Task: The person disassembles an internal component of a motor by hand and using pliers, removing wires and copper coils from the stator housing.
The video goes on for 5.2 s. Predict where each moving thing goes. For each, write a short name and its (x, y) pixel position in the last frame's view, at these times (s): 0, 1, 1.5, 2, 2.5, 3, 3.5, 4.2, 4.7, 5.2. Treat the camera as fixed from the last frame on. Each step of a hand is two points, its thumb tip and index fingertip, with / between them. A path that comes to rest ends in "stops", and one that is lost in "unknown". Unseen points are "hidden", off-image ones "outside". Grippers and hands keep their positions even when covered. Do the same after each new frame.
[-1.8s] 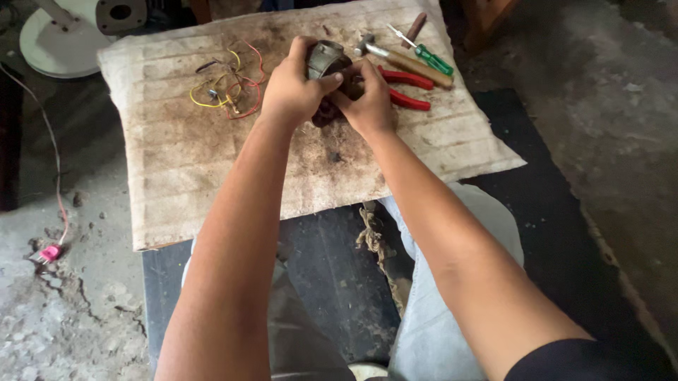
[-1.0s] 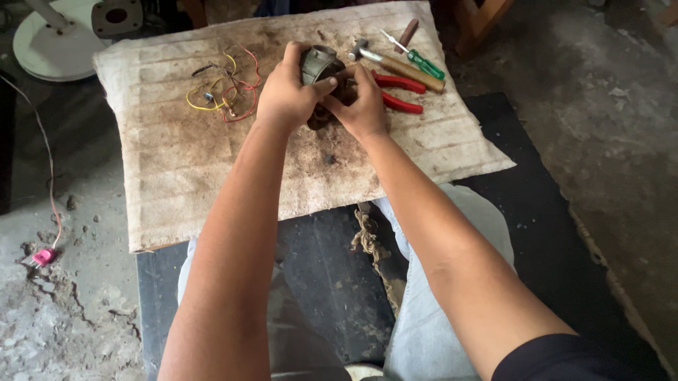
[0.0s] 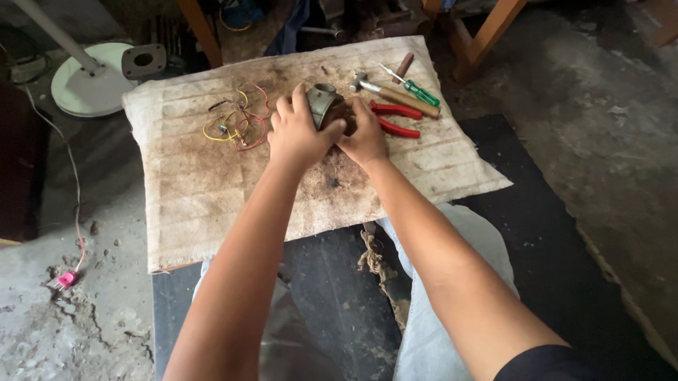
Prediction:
round metal motor stator housing: (327, 110) (318, 120) (316, 122) (329, 115) (335, 112) (334, 111) (321, 117) (324, 111) stops
green-handled screwdriver: (413, 89) (413, 89) (413, 89) (413, 89) (413, 89) (413, 89) (413, 89) (413, 89) (397, 72) (428, 100)
rusty flat metal chisel: (404, 67) (404, 67) (404, 67) (404, 67) (404, 67) (404, 67) (404, 67) (404, 67) (411, 60) (374, 72)
left hand: (340, 128)/(297, 84) (303, 248)/(299, 237) (291, 218)/(282, 198) (318, 97)/(312, 86) (327, 84)/(317, 84) (324, 88)/(316, 83) (304, 78)/(300, 77) (334, 103)/(295, 77) (335, 106)/(301, 81) (335, 110)/(308, 77)
right hand: (324, 127)/(341, 111) (326, 128)/(343, 110) (324, 129)/(342, 111) (328, 127)/(343, 110) (327, 127)/(344, 113) (329, 126)/(343, 110) (331, 125)/(339, 111) (355, 112)/(352, 104) (394, 77)/(404, 65) (385, 81)/(383, 79)

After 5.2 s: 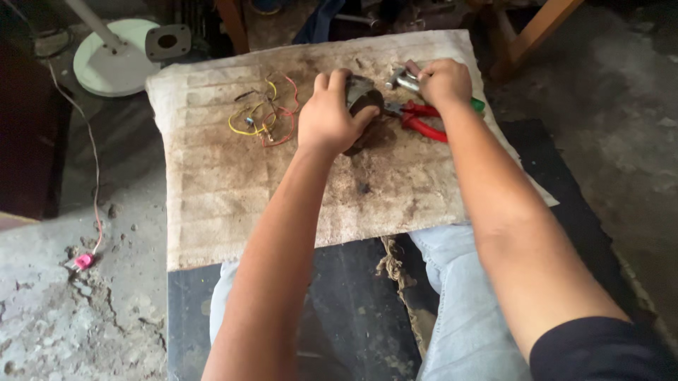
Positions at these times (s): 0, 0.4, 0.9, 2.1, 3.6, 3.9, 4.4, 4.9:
round metal motor stator housing: (361, 106) (363, 106) (362, 114) (351, 107) (355, 108) (352, 104) (345, 105) (347, 105)
red-handled cutting pliers: (416, 117) (416, 117) (392, 115) (408, 115) (411, 108) (410, 110) (406, 115) (397, 122)
green-handled screwdriver: (471, 103) (475, 101) (452, 95) stops
rusty flat metal chisel: (414, 69) (408, 67) (394, 78) stops
left hand: (374, 111)/(347, 73) (376, 107)/(349, 76) (364, 90)/(344, 73) (351, 151)/(329, 82) (372, 139)/(314, 81) (361, 140)/(319, 72) (361, 143)/(309, 72) (359, 148)/(317, 69)
right hand: (423, 78)/(422, 75) (419, 80)/(418, 74) (392, 133)/(391, 98) (408, 125)/(413, 100) (409, 127)/(427, 102) (407, 127)/(427, 102) (400, 132)/(417, 110) (390, 138)/(406, 117)

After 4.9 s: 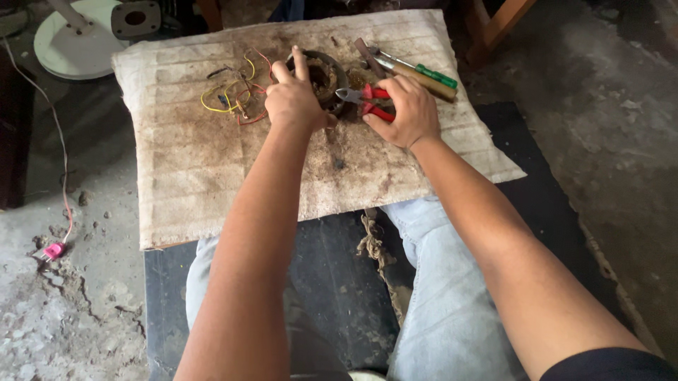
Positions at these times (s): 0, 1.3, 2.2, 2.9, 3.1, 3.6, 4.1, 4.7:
red-handled cutting pliers: (372, 101) (371, 93) (371, 102) (371, 97) (374, 97) (370, 85) (375, 94) (373, 98)
right hand: (365, 115)/(379, 93) (365, 98)/(390, 88) (392, 112)/(369, 90) (376, 75)/(380, 61) (398, 72)/(398, 73) (390, 71)/(393, 81) (380, 95)/(393, 84) (386, 108)/(388, 104)

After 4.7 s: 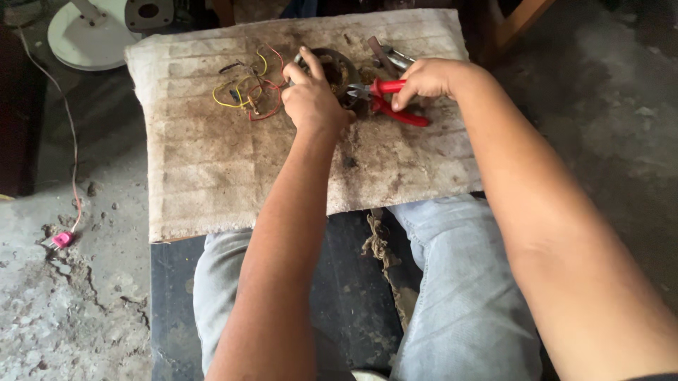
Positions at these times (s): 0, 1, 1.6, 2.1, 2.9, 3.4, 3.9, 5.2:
red-handled cutting pliers: (385, 97) (386, 98) (386, 97) (383, 94) (384, 65) (364, 63) (349, 62) (371, 75)
right hand: (398, 107)/(399, 104) (411, 119)/(388, 116) (407, 114)/(388, 112) (406, 113)/(384, 109) (417, 76)/(402, 64) (398, 60)/(381, 47) (374, 57)/(372, 42) (408, 80)/(390, 53)

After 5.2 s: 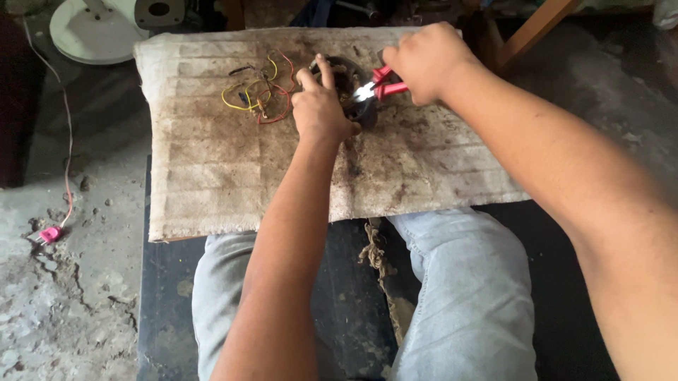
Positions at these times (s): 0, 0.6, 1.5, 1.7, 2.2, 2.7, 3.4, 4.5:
red-handled cutting pliers: (385, 83) (404, 79) (399, 88) (398, 89) (398, 89) (399, 88) (395, 98) (398, 84)
left hand: (357, 133)/(312, 52) (362, 130)/(310, 53) (357, 94)/(312, 52) (354, 98)/(311, 52) (352, 96)/(306, 49) (354, 103)/(296, 60) (358, 124)/(313, 50) (355, 127)/(313, 53)
right hand: (421, 89)/(405, 62) (401, 113)/(413, 84) (400, 114)/(413, 94) (399, 115)/(414, 92) (403, 120)/(410, 100) (392, 112)/(417, 85) (399, 105)/(408, 93) (416, 50)/(412, 49)

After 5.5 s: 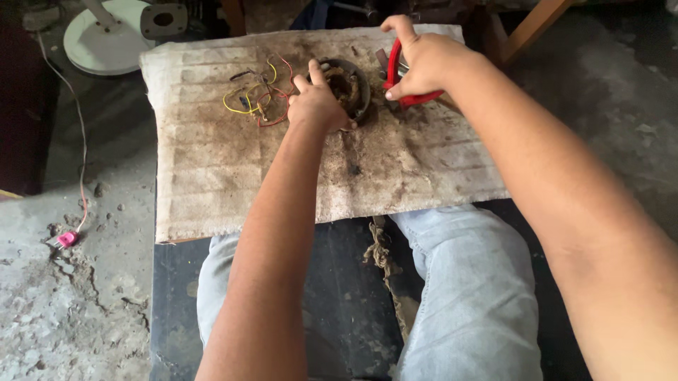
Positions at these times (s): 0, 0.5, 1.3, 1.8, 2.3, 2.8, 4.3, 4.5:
round metal motor stator housing: (342, 91) (342, 89) (341, 91) (343, 91) (344, 93) (343, 92) (348, 104) (342, 91)
red-handled cutting pliers: (398, 83) (420, 69) (404, 116) (410, 87) (407, 70) (444, 37) (345, 68) (361, 72)
right hand: (393, 99)/(389, 22) (427, 106)/(399, 76) (398, 141)/(421, 105) (424, 105)/(415, 73) (401, 67)/(420, 25) outside (356, 95)/(336, 5) (374, 104)/(353, 23)

